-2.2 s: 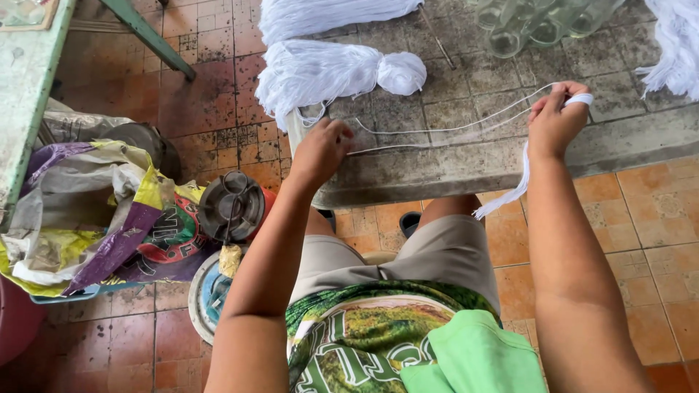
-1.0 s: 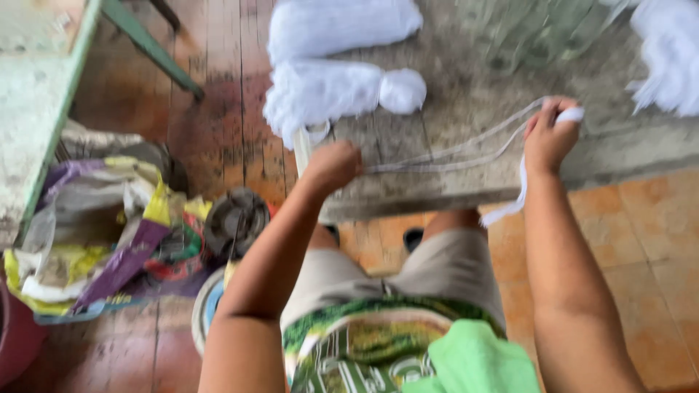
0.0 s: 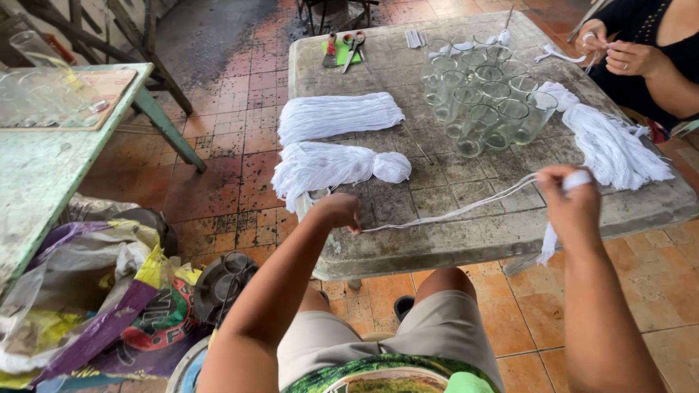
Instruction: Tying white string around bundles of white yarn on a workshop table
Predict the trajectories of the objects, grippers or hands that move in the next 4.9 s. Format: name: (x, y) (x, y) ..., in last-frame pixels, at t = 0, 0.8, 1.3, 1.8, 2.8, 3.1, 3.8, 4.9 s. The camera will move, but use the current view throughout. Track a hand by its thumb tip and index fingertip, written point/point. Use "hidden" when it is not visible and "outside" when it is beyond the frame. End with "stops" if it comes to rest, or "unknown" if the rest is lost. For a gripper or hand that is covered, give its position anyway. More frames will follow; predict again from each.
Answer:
bunch of white strings: (552, 227) (430, 225) (432, 245) (425, 249) (444, 242) (454, 231) (407, 247) (460, 216)
left hand: (359, 234)/(357, 227) (399, 216)/(396, 210) (398, 221)/(400, 218) (392, 222)/(390, 215) (404, 225)/(399, 228) (397, 225)/(394, 226) (405, 235)/(404, 237) (378, 176)/(379, 170)
right hand: (539, 178)/(541, 175) (403, 211)/(402, 214) (415, 225)/(409, 225) (400, 229)/(403, 225) (413, 235)/(416, 224) (431, 227)/(424, 227) (381, 274)/(383, 215) (396, 181)/(401, 162)

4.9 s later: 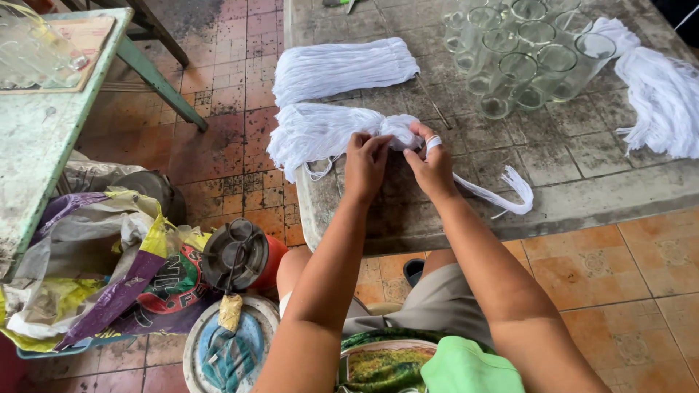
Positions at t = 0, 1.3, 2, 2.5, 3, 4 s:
bunch of white strings: (481, 193) (474, 188) (475, 191) (476, 190) (488, 196) (523, 196)
left hand: (386, 145)/(388, 138) (396, 155)/(389, 152) (395, 159)/(382, 145) (400, 166)/(397, 161) (384, 156)/(386, 132) (363, 184)/(354, 188)
right hand: (407, 152)/(414, 129) (396, 154)/(393, 143) (402, 147)/(402, 146) (402, 148)/(400, 149) (429, 141)/(427, 145) (530, 151)/(533, 154)

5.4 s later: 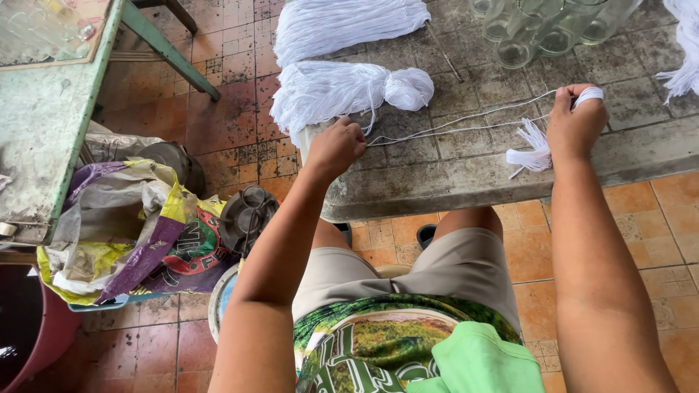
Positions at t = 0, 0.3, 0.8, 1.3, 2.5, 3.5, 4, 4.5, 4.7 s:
bunch of white strings: (535, 151) (542, 149) (594, 147) (486, 140) (400, 169) (434, 177) (445, 182) (449, 181) (429, 184)
left hand: (363, 144)/(360, 144) (363, 145)/(360, 135) (365, 147)/(357, 142) (424, 109)/(439, 107) (350, 156)/(353, 164) (388, 168)/(385, 167) (397, 174)/(395, 168) (397, 168)/(395, 166) (401, 170)/(399, 166)
right hand: (564, 88)/(565, 94) (573, 86)/(573, 93) (610, 83)/(644, 58) (428, 127)/(426, 82) (382, 165)/(370, 169) (403, 165)/(400, 164) (400, 170)/(408, 169) (421, 171)/(417, 173) (445, 160)/(437, 172)

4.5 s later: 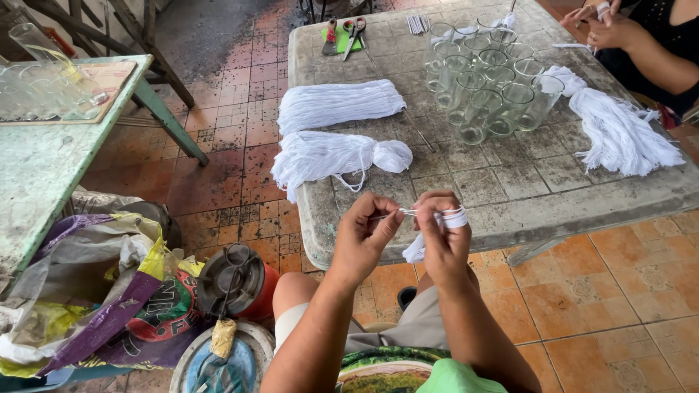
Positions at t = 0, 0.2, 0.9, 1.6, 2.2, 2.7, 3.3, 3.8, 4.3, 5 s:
bunch of white strings: (443, 222) (428, 224) (421, 244) (514, 198) (467, 191) (473, 193) (510, 205) (491, 206) stops
left hand: (402, 212)/(399, 211) (407, 213)/(404, 210) (420, 235)/(419, 234) (358, 190)/(355, 184) (342, 153)/(339, 146) (383, 175)/(383, 153) (489, 219)/(493, 193) (341, 199)/(334, 200) (340, 199)/(339, 195) (355, 209)/(348, 208)
right hand: (423, 213)/(419, 216) (440, 206)/(433, 216) (382, 264)/(394, 229) (549, 143)/(564, 135) (408, 164)/(410, 160) (415, 167)/(415, 166) (484, 205)/(483, 210) (491, 172)/(495, 174) (497, 169)/(498, 174) (498, 170)/(499, 174)

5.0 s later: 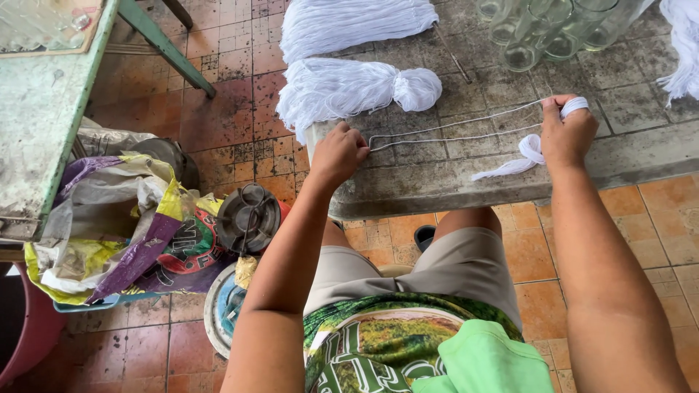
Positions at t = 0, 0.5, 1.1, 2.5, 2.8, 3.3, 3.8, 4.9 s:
bunch of white strings: (531, 150) (565, 148) (450, 143) (453, 161) (455, 166) (437, 179) (557, 140) (522, 126)
left hand: (368, 150)/(361, 148) (370, 152)/(359, 139) (426, 128)/(431, 118) (412, 158)/(411, 155) (413, 156)/(410, 156) (415, 155)/(415, 150) (404, 143)/(405, 133) (397, 105)/(400, 89)
right hand: (549, 99)/(549, 105) (609, 88)/(616, 89) (419, 143)/(424, 141) (423, 150)/(422, 152) (425, 160)/(428, 158) (469, 146)/(460, 178) (687, 82)/(694, 87) (424, 79)/(431, 81)

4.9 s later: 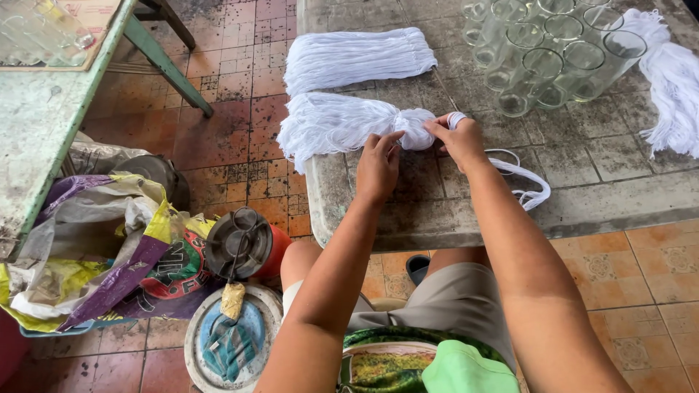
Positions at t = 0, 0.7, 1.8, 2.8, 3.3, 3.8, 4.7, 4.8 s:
bunch of white strings: (519, 175) (527, 178) (533, 211) (522, 215) (534, 210) (543, 213) (448, 232) (435, 238)
left hand: (398, 149)/(402, 134) (400, 152)/(401, 129) (364, 182)/(363, 191) (353, 187)/(348, 187) (354, 194)/(349, 170) (358, 197)/(351, 175) (435, 200)/(434, 193) (442, 219)/(445, 211)
right hand: (425, 124)/(432, 125) (437, 122)/(438, 123) (545, 152)/(545, 156) (546, 155)/(542, 160) (585, 155)/(579, 147) (565, 152)/(600, 125) (442, 198)/(437, 193) (433, 208)/(416, 199)

